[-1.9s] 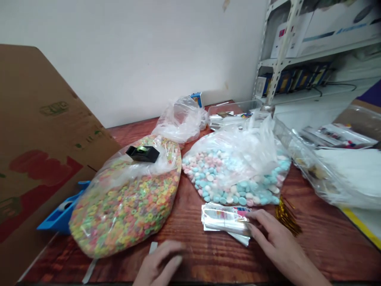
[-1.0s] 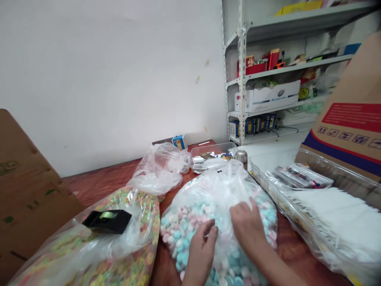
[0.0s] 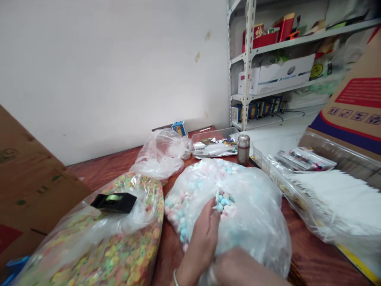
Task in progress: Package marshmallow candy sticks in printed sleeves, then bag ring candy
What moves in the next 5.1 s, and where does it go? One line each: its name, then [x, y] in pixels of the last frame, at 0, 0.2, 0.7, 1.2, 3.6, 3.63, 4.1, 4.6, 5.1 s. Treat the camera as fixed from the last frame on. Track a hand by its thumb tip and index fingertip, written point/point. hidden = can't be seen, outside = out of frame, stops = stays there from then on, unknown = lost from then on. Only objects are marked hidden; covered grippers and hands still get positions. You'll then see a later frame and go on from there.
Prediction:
large bag of pastel marshmallows: [227, 214] [224, 209] [225, 220] [227, 212] [227, 198] stops
large bag of colorful ring candy: [101, 234] [101, 234] [101, 234] [101, 234] [72, 245] [71, 249] [62, 272] [71, 269] [104, 226]
black tape dispenser: [114, 202] [114, 202] [114, 202] [114, 202] [114, 202] [114, 202] [116, 210] [121, 195] [124, 183]
left hand: [218, 217]/[217, 201] [216, 233]/[219, 237] [210, 257]/[214, 254] [206, 262]/[202, 270] [110, 236]/[118, 231] [110, 236]/[118, 231] [107, 227]/[121, 196] [114, 198]/[124, 182] [131, 181]/[135, 175]
right hand: [208, 269]/[211, 280] [220, 244]/[222, 238] [222, 249]/[219, 252] [211, 224]/[206, 222] [136, 248]/[140, 245] [138, 248]/[141, 246] [142, 252]/[138, 247] [143, 252]/[138, 247] [139, 241]/[141, 242]

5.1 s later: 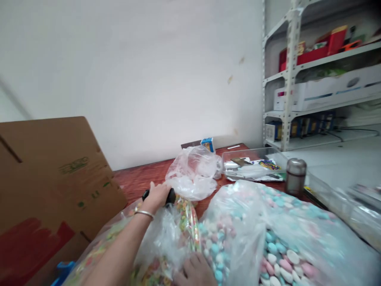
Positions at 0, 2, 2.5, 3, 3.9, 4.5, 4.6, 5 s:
large bag of colorful ring candy: [149, 246] outside stops
small clear plastic bag with yellow logo: [210, 165] hidden [202, 194] outside outside outside outside outside

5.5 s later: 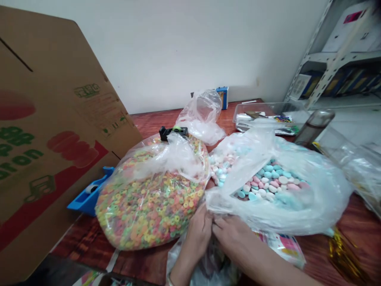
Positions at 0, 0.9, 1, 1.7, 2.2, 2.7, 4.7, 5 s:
large bag of pastel marshmallows: [274, 181] [279, 182] [279, 184] [277, 185] [250, 166] stops
large bag of colorful ring candy: [153, 191] [153, 191] [153, 191] [153, 191] [153, 191] [153, 191] [158, 198] [157, 190]
small clear plastic bag with yellow logo: [205, 254] [222, 221] [221, 221] [211, 212] [218, 216] [218, 222] [200, 214] [200, 214]
left hand: [212, 214]/[216, 203] [224, 190]/[224, 180] [224, 187]/[224, 179] [222, 238]/[217, 218] [210, 215]/[209, 199] [210, 226]/[210, 211] [155, 180]/[155, 181] [166, 162]/[164, 160]
right hand: [214, 227]/[211, 225] [244, 206]/[236, 202] [238, 212]/[234, 210] [228, 201]/[225, 201] [235, 233]/[237, 239] [227, 202]/[221, 196] [182, 172]/[182, 168] [167, 171]/[167, 163]

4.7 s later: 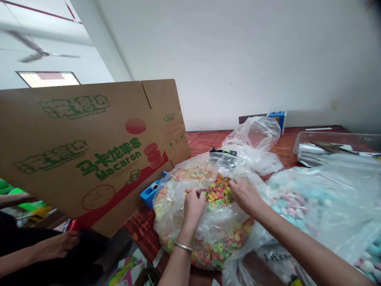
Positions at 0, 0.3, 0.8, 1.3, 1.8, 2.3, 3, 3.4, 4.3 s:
large bag of colorful ring candy: [205, 211] [205, 202] [204, 200] [201, 201] [210, 196] stops
small clear plastic bag with yellow logo: [268, 266] [268, 266] [268, 266] [268, 266] [268, 266] [268, 266] [268, 266] [292, 265] [291, 264]
handful of ring candy: hidden hidden hidden [217, 185] [218, 172] [266, 221] [268, 271] [263, 270] [257, 276]
left hand: [204, 191]/[204, 193] [215, 178]/[212, 175] [218, 181]/[218, 177] [215, 179]/[219, 182] [211, 164]/[216, 167] [253, 213]/[259, 208] [254, 249]/[262, 245] [252, 249]/[252, 242] [247, 254]/[249, 244]
right hand: [229, 193]/[230, 188] [215, 187]/[216, 179] [218, 189]/[218, 181] [217, 188]/[218, 184] [210, 169]/[211, 171] [260, 219]/[258, 212] [302, 243]/[276, 240] [307, 266]/[292, 253] outside

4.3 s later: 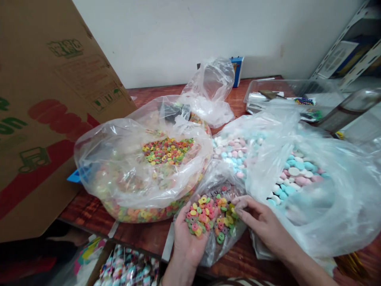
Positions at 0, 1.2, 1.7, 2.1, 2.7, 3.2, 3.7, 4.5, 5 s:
left hand: [194, 203]/[197, 194] [192, 204]/[195, 196] [193, 205]/[196, 197] [192, 204]/[196, 196] [191, 206]/[194, 197] [189, 208]/[192, 198] [190, 206]/[194, 197] [192, 205]/[196, 196] [198, 203]/[206, 193]
right hand: [238, 209]/[240, 217] [248, 217]/[242, 211] [234, 203]/[238, 211] [223, 229]/[223, 234] [234, 216]/[239, 229] [252, 251]/[254, 262] [240, 225]/[239, 235] [234, 240]/[226, 243] [234, 218]/[233, 228]

